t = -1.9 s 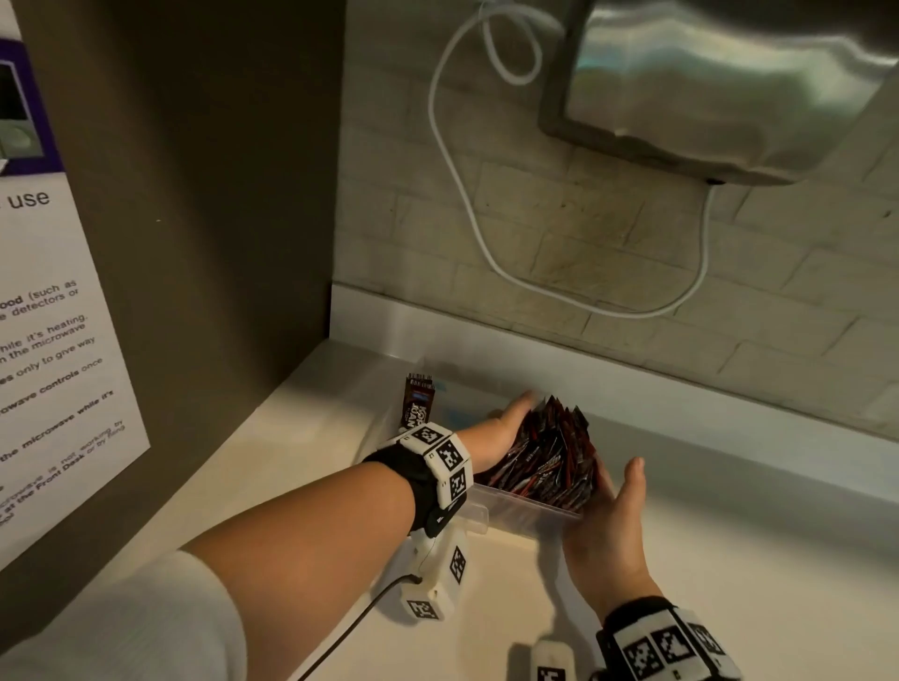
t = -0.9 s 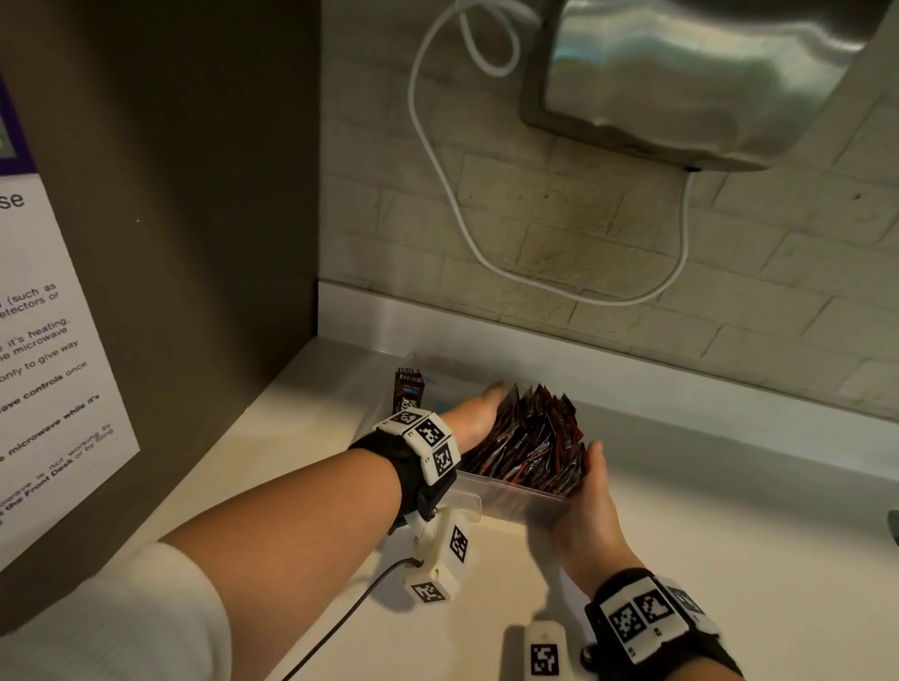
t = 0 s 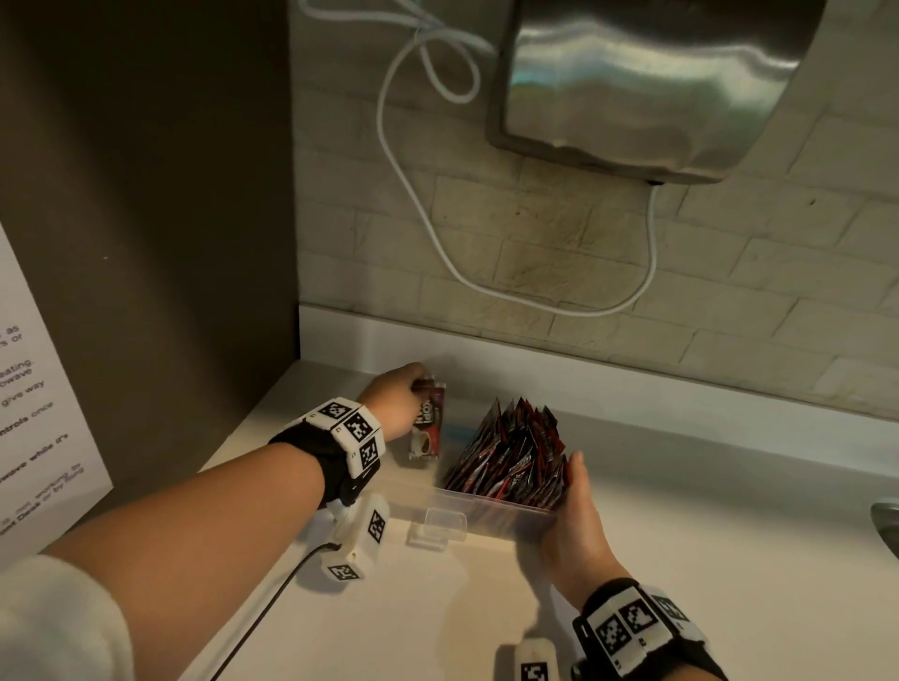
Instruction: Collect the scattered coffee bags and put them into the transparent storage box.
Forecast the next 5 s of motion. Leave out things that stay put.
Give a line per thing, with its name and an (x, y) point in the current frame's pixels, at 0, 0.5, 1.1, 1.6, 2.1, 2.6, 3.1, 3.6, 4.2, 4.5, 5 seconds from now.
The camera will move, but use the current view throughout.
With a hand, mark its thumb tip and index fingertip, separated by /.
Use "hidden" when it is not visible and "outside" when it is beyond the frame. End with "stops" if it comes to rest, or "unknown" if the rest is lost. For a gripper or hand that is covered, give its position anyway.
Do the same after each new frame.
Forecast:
transparent storage box: (457, 468) (457, 470) (421, 520) (411, 537) (398, 560) stops
large stack of red coffee bags: (513, 455) (515, 458) (488, 500) (479, 513) (461, 506) (461, 508) (458, 509) (461, 505) (470, 509) (469, 507) (485, 501)
small bunch of red coffee bags: hidden hidden hidden hidden hidden hidden (420, 498) (425, 506) (393, 504) (398, 507) (444, 505)
left hand: (422, 385)/(428, 381) (524, 423)/(474, 401) (473, 593)/(449, 447) (446, 606)/(462, 463) (421, 583)/(456, 481) (429, 544)/(444, 479) (420, 553)/(445, 494) (422, 559)/(456, 509) (381, 527)/(410, 502) (390, 537)/(424, 515) (441, 533)/(473, 501)
right hand: (572, 455)/(516, 458) (571, 448)/(514, 446) (531, 454)/(480, 467) (506, 450)/(513, 432) (415, 542)/(446, 435) (420, 524)/(438, 441) (419, 520)/(437, 448) (419, 526)/(437, 453) (414, 545)/(430, 482) (411, 547)/(424, 480) (446, 539)/(454, 469)

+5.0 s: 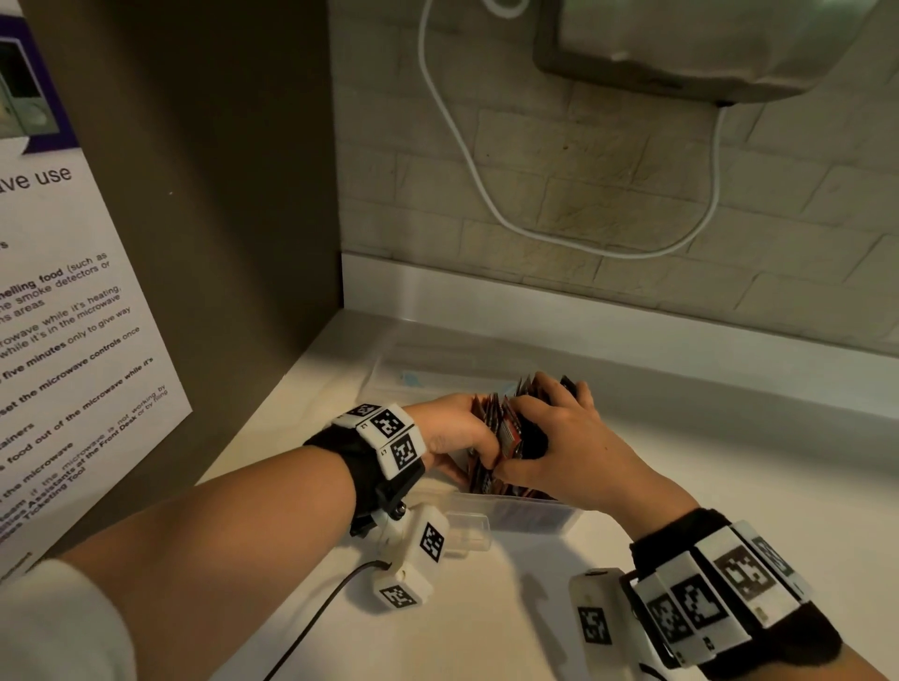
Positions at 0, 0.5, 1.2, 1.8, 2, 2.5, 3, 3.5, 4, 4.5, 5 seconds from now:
large stack of red coffee bags: (528, 437) (536, 436) (546, 436) (546, 436) (545, 436) (547, 438) (546, 439) (553, 435) (547, 437) stops
small bunch of red coffee bags: (489, 440) (490, 437) (492, 429) (492, 427) (486, 430) (493, 435) (473, 433) (493, 433) (477, 429) (479, 432) (460, 422)
left hand: (486, 464)/(517, 436) (486, 462)/(514, 435) (490, 447)/(514, 419) (491, 447)/(515, 420) (481, 451)/(507, 429) (492, 452)/(516, 429) (469, 451)/(490, 433) (488, 453)/(510, 434) (472, 447)/(494, 427) (474, 452)/(496, 435) (456, 436)/(473, 426)
right hand: (492, 468)/(498, 406) (487, 467)/(492, 389) (503, 464)/(509, 409) (497, 465)/(503, 394) (502, 464)/(510, 401) (507, 452)/(505, 415) (502, 451)/(501, 411) (504, 448)/(510, 396) (501, 447)/(500, 401) (508, 448)/(503, 400) (510, 443)/(507, 392)

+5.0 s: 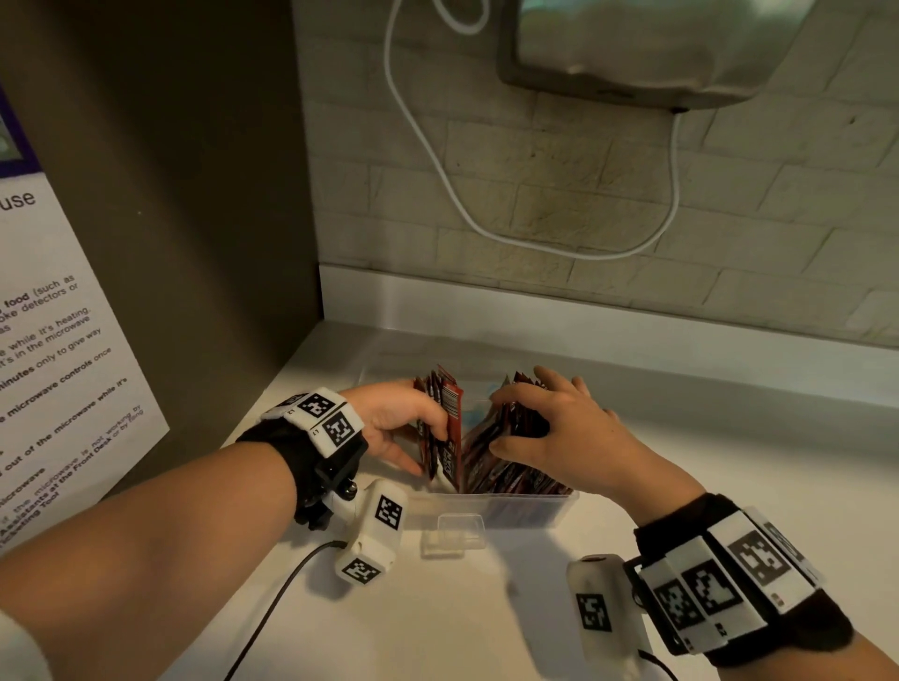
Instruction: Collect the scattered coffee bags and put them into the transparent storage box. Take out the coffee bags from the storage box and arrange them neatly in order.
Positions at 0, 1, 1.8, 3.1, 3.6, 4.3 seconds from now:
small bunch of red coffee bags: (441, 427) (370, 399) (356, 403) (285, 378) (291, 403) (311, 425)
red and black coffee bag: hidden hidden hidden (352, 394) (383, 392) (368, 402)
red and black coffee bag: hidden hidden hidden (307, 362) (305, 393) (327, 415)
left hand: (438, 440)/(454, 430) (389, 364)/(375, 359) (387, 395)/(329, 339) (336, 375)/(330, 359) (319, 385)/(320, 375) (339, 411)/(347, 402)
right hand: (489, 445)/(485, 395) (363, 445)/(386, 403) (341, 464)/(374, 431) (391, 416)/(402, 408) (399, 402)/(404, 397) (378, 399)/(389, 411)

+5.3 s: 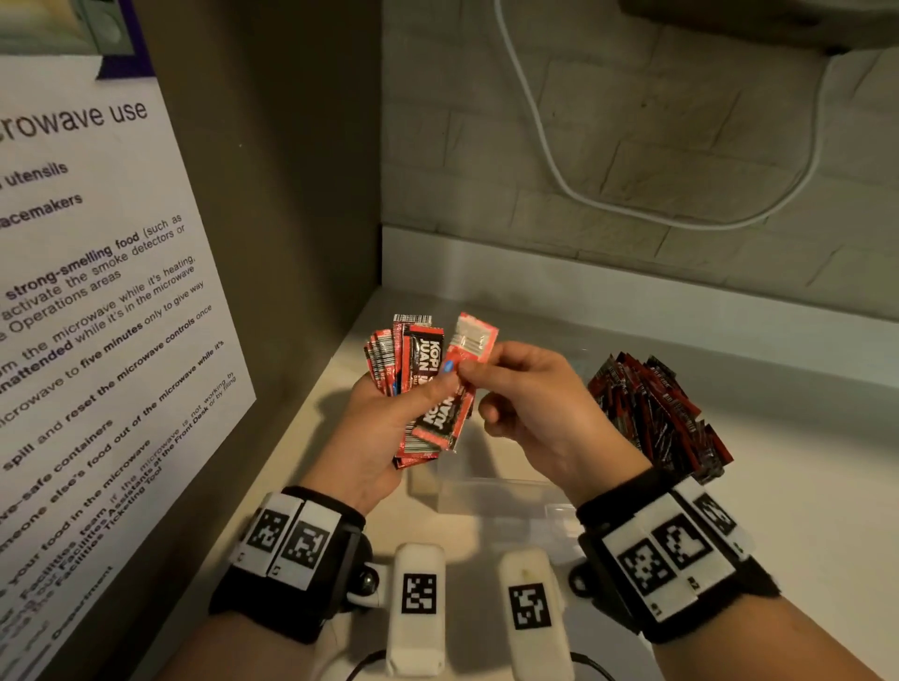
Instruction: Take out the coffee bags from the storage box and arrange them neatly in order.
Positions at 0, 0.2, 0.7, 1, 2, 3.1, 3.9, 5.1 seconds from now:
small bunch of red coffee bags: (407, 388) (394, 384) (387, 378) (385, 398) (405, 399) (405, 391) (382, 399) (390, 392)
red and black coffee bag: (455, 381) (510, 342) (450, 403) (490, 375) (465, 380) hidden (463, 379) hidden
red and black coffee bag: (423, 376) (407, 382) (402, 376) (396, 395) (417, 400) (491, 361) (494, 373) (464, 385)
left hand: (455, 382)/(454, 359) (422, 347)/(430, 352) (438, 365)/(433, 346) (429, 379)/(420, 370) (445, 392)/(445, 364) (454, 400)/(449, 368) (405, 364)/(405, 369) (429, 382)/(424, 361)
right hand: (459, 366)/(458, 371) (491, 354)/(503, 332) (455, 410)/(460, 406) (503, 387)/(504, 385) (460, 386)/(476, 402) (480, 337)/(476, 318) (505, 381)/(504, 379) (478, 361)/(502, 372)

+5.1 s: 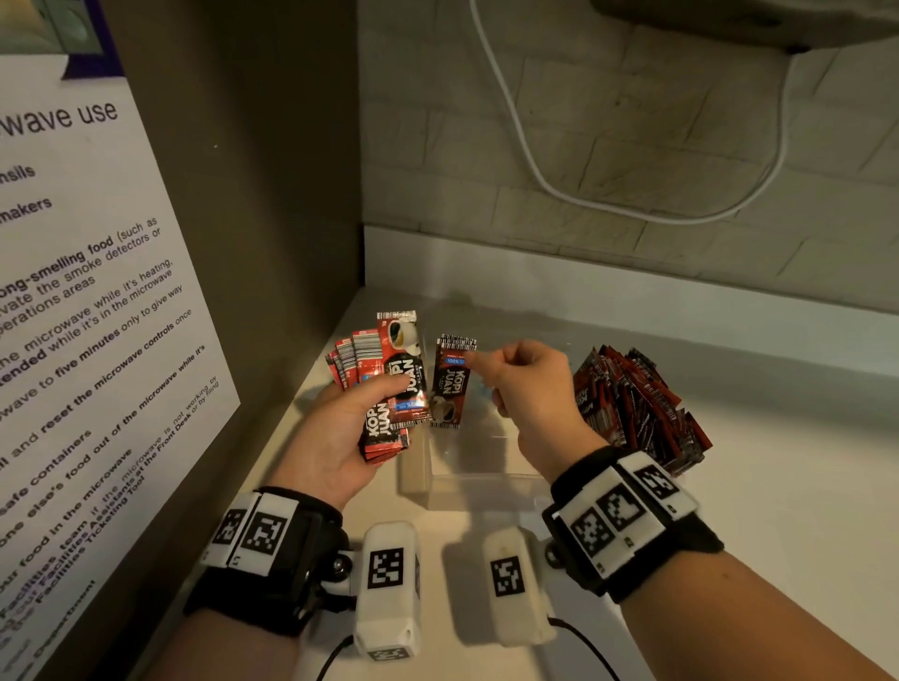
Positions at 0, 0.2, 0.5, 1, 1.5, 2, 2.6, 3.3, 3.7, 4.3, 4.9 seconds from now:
small bunch of red coffee bags: (377, 392) (386, 394) (385, 391) (385, 390) (388, 401) (394, 401) (385, 385) (377, 392) (393, 394) (397, 394) (389, 393)
red and black coffee bag: (403, 369) (431, 377) (451, 336) (458, 398) (456, 391) (449, 395) (452, 438) (454, 426) (448, 388) stops
left hand: (415, 380)/(410, 360) (435, 393)/(431, 356) (439, 387)/(424, 352) (430, 381)/(419, 359) (424, 387)/(422, 349) (431, 395)/(437, 358) (421, 366)/(412, 352) (410, 372)/(402, 361) (424, 378)/(425, 356) (431, 380)/(431, 357) (420, 377)/(415, 355)
right hand: (464, 358)/(488, 368) (439, 354)/(450, 353) (463, 347)/(467, 327) (464, 399)/(473, 392) (466, 402)/(482, 393) (446, 396)/(456, 405) (454, 352)/(465, 367) (462, 437)/(471, 424) (457, 388)/(468, 382) (430, 401)/(460, 412) (430, 399)/(456, 410)

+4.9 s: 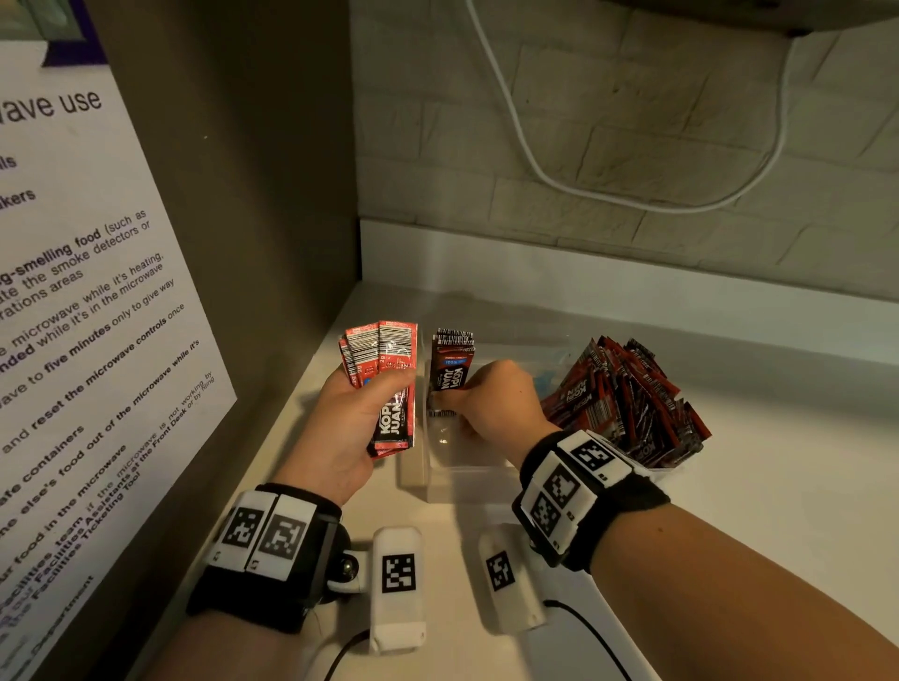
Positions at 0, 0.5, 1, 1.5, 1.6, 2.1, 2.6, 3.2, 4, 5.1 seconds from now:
small bunch of red coffee bags: (386, 386) (388, 388) (384, 389) (355, 380) (344, 372) (361, 386) (394, 398) (397, 400) (401, 395) (392, 388)
red and black coffee bag: (396, 385) (398, 386) (409, 383) (408, 355) (419, 376) (480, 375) (446, 386) (447, 381) stops
left hand: (417, 370)/(412, 348) (418, 369)/(410, 350) (431, 377)/(424, 355) (383, 335)/(398, 337) (390, 346)/(385, 336) (389, 348)/(385, 349) (427, 369)/(434, 340) (430, 372)/(435, 350) (440, 368)/(443, 333) (433, 357)/(432, 326)
right hand: (429, 392)/(455, 403) (439, 388)/(456, 401) (469, 291)/(490, 335) (443, 357)/(426, 346) (437, 382)/(429, 376) (487, 368)/(488, 371) (453, 384)/(465, 385) (433, 403)/(457, 404) (440, 393)/(449, 396) (439, 395)/(451, 396)

